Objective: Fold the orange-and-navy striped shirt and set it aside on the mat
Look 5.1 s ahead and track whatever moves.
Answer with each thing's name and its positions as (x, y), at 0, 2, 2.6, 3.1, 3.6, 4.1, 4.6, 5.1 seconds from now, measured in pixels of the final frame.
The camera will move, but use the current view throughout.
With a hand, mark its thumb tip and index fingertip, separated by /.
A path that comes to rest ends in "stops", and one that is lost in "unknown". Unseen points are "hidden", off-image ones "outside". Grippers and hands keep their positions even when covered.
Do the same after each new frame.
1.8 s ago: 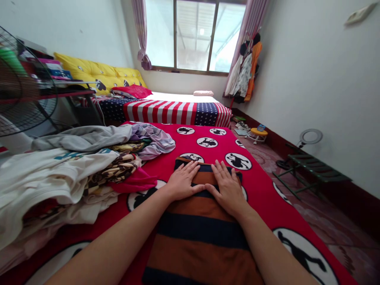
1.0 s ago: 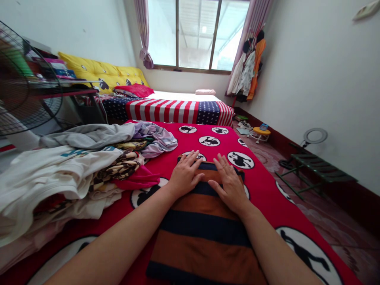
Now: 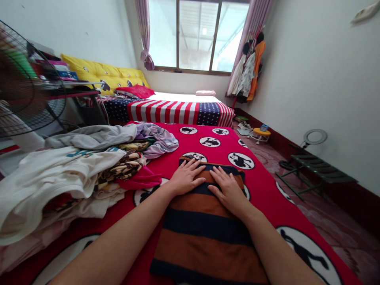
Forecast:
orange-and-navy striped shirt: (208, 218) (208, 218) (220, 191) (218, 194) stops
left hand: (206, 180)/(206, 167) (157, 143)/(169, 146) (216, 212)/(220, 211) (193, 232)/(185, 238) (193, 235)/(186, 241) (225, 188)/(223, 176) (220, 193)/(209, 169) (220, 193)/(209, 170)
right hand: (208, 186)/(207, 172) (264, 175)/(263, 179) (236, 178)/(233, 169) (236, 179)/(234, 169) (235, 179)/(234, 170) (236, 179)/(234, 170) (213, 166)/(216, 157) (228, 173)/(237, 165)

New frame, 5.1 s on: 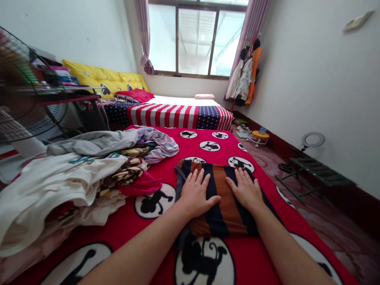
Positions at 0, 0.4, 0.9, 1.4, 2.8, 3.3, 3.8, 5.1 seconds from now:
orange-and-navy striped shirt: (221, 199) (221, 199) (219, 199) (219, 199) hidden (209, 124) (220, 140) hidden
left hand: (221, 198)/(210, 175) (181, 161)/(186, 155) (177, 161)/(179, 159) (210, 183)/(207, 170) (178, 159)/(181, 156) (182, 160)/(185, 157) (184, 161)/(186, 159) (187, 166)/(189, 161)

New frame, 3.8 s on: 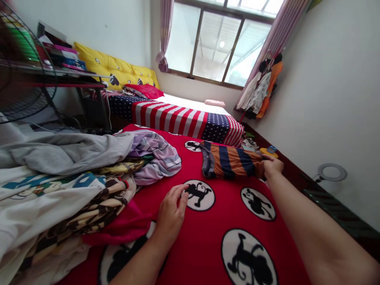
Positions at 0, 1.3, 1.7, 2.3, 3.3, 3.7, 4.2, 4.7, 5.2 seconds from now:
orange-and-navy striped shirt: (232, 162) hidden (239, 158) (232, 160) (234, 163) stops
left hand: (187, 192)/(189, 186) (189, 197)/(193, 191) (188, 198)/(192, 191) (189, 199)/(193, 193) (189, 201)/(196, 199) (189, 198)/(193, 191) (183, 193)/(186, 186) (187, 199)/(193, 197) (189, 199)/(194, 198)

